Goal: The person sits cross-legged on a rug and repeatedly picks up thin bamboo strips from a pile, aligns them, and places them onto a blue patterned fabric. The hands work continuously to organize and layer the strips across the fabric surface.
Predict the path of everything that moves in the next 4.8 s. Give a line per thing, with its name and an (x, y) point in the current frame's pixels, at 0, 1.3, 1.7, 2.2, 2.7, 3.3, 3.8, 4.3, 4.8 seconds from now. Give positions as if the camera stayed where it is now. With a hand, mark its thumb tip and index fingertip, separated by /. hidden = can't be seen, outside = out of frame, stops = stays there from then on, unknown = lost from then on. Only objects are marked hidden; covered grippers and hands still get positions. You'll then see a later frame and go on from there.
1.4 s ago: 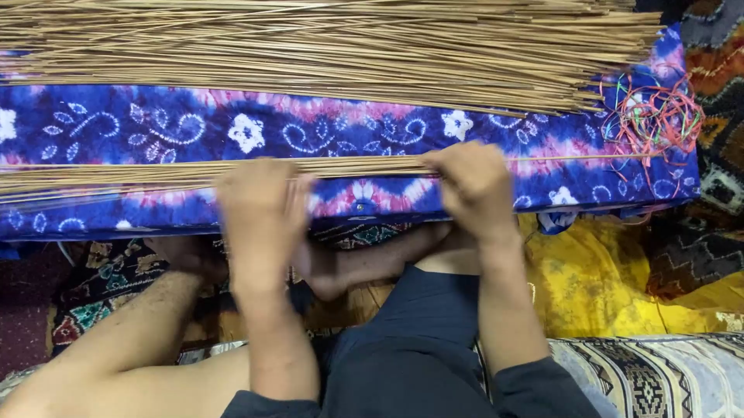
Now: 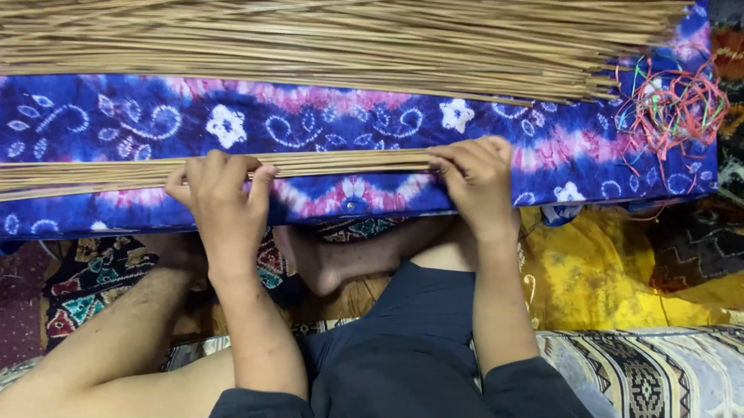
left hand: (280, 166)/(259, 170) (309, 173)/(282, 159) (313, 171)/(282, 158) (312, 172)/(281, 158) (311, 171)/(283, 158) (364, 174)/(356, 160) (362, 176)/(351, 162) (366, 176)/(353, 164) (364, 173)/(357, 159)
right hand: (430, 158)/(428, 156) (454, 166)/(458, 149) (448, 179)/(456, 154) (460, 175)/(456, 156) (460, 167)/(458, 148) (460, 169)/(457, 151) (477, 184)/(486, 151) (464, 193)/(487, 152) (454, 197)/(480, 153)

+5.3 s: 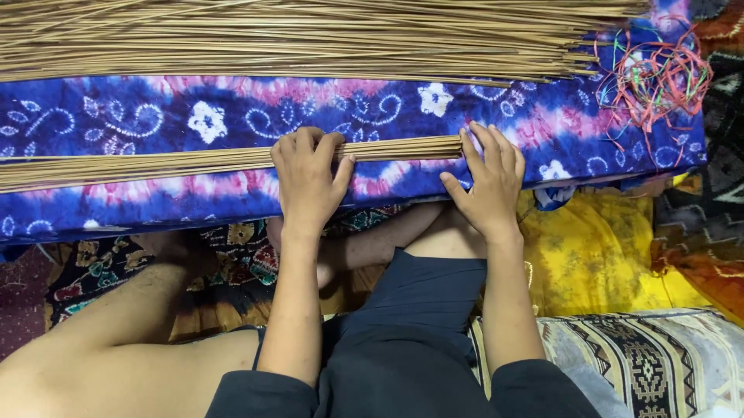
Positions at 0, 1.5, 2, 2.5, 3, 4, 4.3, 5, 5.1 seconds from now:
thin bamboo strip: hidden hidden (224, 64) (228, 66) (212, 73) (207, 135) (212, 153) stops
left hand: (352, 158)/(339, 142) (308, 154)/(295, 138) (331, 106)/(319, 74) (329, 111)/(318, 76) (331, 121)/(313, 78) (300, 122)/(290, 126) (296, 130)/(287, 135) stops
right hand: (438, 174)/(458, 131) (418, 152)/(411, 130) (453, 97)/(453, 70) (456, 96)/(452, 88) (461, 91)/(465, 89) (467, 120)/(471, 110) (463, 118)/(469, 113) (462, 115)/(468, 119) (462, 116)/(468, 120)

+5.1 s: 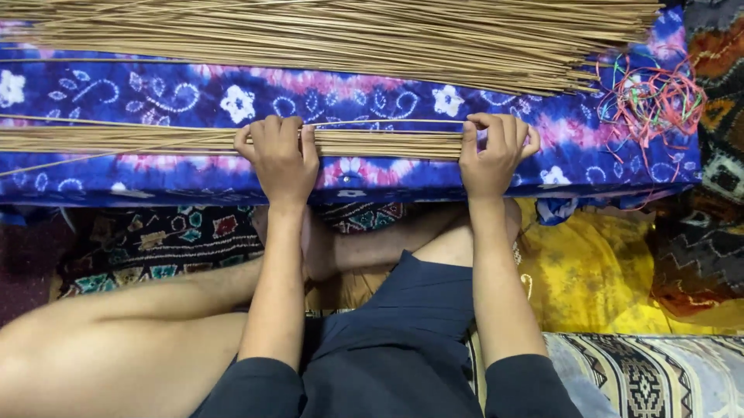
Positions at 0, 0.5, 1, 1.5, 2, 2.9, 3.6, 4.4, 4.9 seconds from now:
thin bamboo strip: (235, 135) (234, 137) (219, 142) (225, 140) (219, 127) (256, 132) (212, 143) (201, 141) (231, 140)
left hand: (311, 122)/(302, 126) (310, 127)/(302, 128) (299, 127)/(293, 131) (285, 126)/(284, 133) (280, 115)/(278, 118) (257, 131)/(244, 131) (246, 134)/(236, 134) (230, 141)/(224, 139) (257, 141)/(251, 140)
right hand: (464, 117)/(469, 121) (459, 116)/(465, 120) (463, 117)/(459, 117) (402, 82)/(391, 88) (305, 129)/(301, 110) (344, 107)/(363, 123) (337, 119)/(348, 123) (365, 125)/(371, 123) (351, 128)/(357, 129)

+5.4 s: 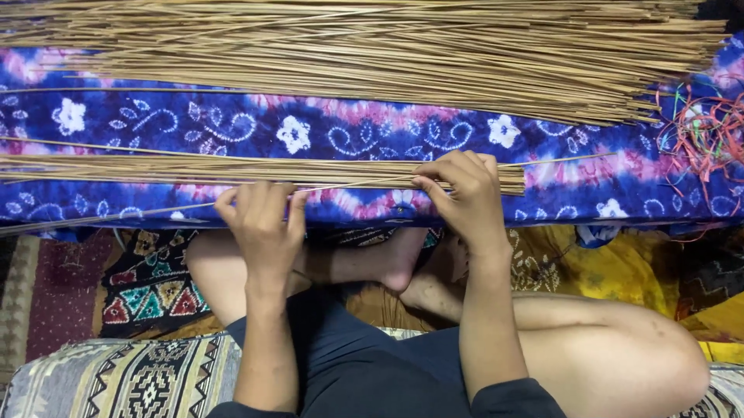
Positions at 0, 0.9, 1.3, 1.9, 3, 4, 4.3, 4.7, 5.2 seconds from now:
thin bamboo strip: (296, 192) (333, 198) (332, 199) (329, 199) (322, 197) (322, 196) (320, 196) (316, 198) (299, 200)
left hand: (305, 187)/(296, 190) (348, 192)/(340, 195) (347, 188)/(344, 194) (354, 191)/(345, 197) (360, 189)/(352, 185) (353, 189)/(351, 182) (357, 189)/(353, 181) (348, 189)/(348, 183) (345, 190)/(335, 191)
right hand: (412, 178)/(416, 176) (398, 184)/(402, 189) (393, 185)/(394, 190) (392, 187)/(392, 191) (400, 183)/(403, 187) (401, 184)/(403, 186) (400, 182)/(401, 184) stops

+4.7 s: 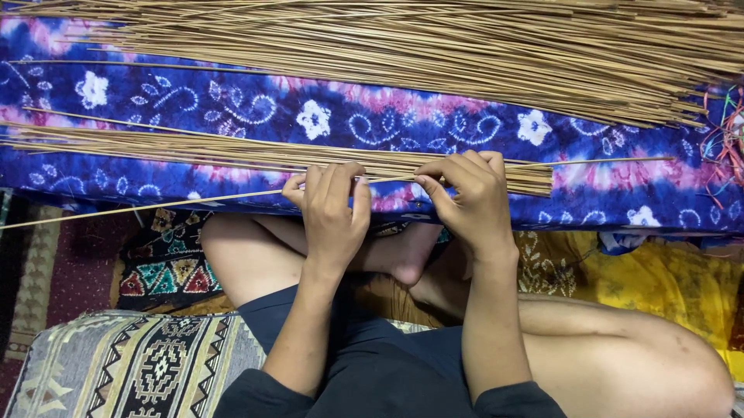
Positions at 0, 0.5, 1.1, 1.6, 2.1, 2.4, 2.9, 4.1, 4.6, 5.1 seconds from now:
thin bamboo strip: (331, 185) (314, 185) (271, 186) (248, 176) (223, 190) (214, 193) (208, 188) (200, 204) (226, 176) (221, 176)
left hand: (365, 176)/(365, 171) (361, 178)/(351, 179) (362, 179)/(356, 174) (314, 171)/(296, 161) (305, 183)/(292, 180) (307, 179)/(295, 178) (287, 172)/(274, 177) (296, 184)/(286, 187) (318, 165)/(308, 162) (327, 170)/(314, 169)
right hand: (413, 176)/(417, 176) (413, 171)/(415, 172) (396, 175)/(396, 178) (439, 166)/(439, 165) (443, 179)/(448, 180) (437, 176)/(442, 177) (405, 185)/(407, 181) (366, 185)/(362, 177) (387, 162)/(391, 163) (416, 163)/(429, 170)

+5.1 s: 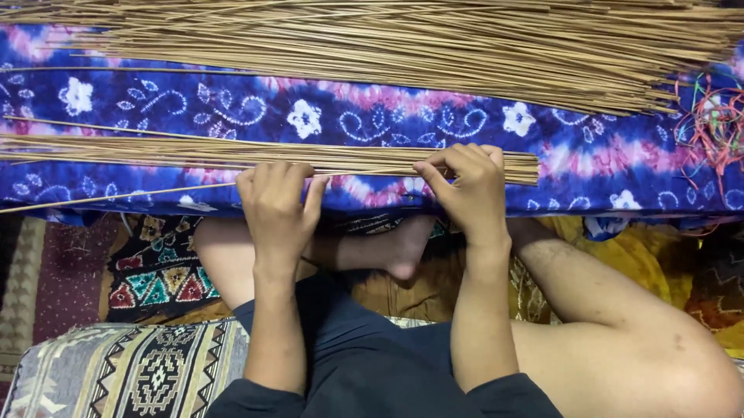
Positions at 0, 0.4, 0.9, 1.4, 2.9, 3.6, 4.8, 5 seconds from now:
thin bamboo strip: (221, 185) (217, 195) (236, 191) (249, 190) (290, 193) (321, 188) (351, 183) (336, 190)
left hand: (326, 175)/(313, 175) (345, 185)/(336, 184) (358, 191)/(350, 185) (374, 197)/(357, 187) (351, 189)/(340, 193) (365, 188)/(351, 184) (345, 182)/(337, 179) (358, 191)/(351, 188)
right hand: (413, 165)/(425, 171) (394, 177)/(399, 182) (427, 194)/(430, 190) (449, 197)/(458, 192) (439, 192)/(448, 194) (422, 183)/(431, 189) (436, 181)/(451, 184) (433, 181)/(442, 188)

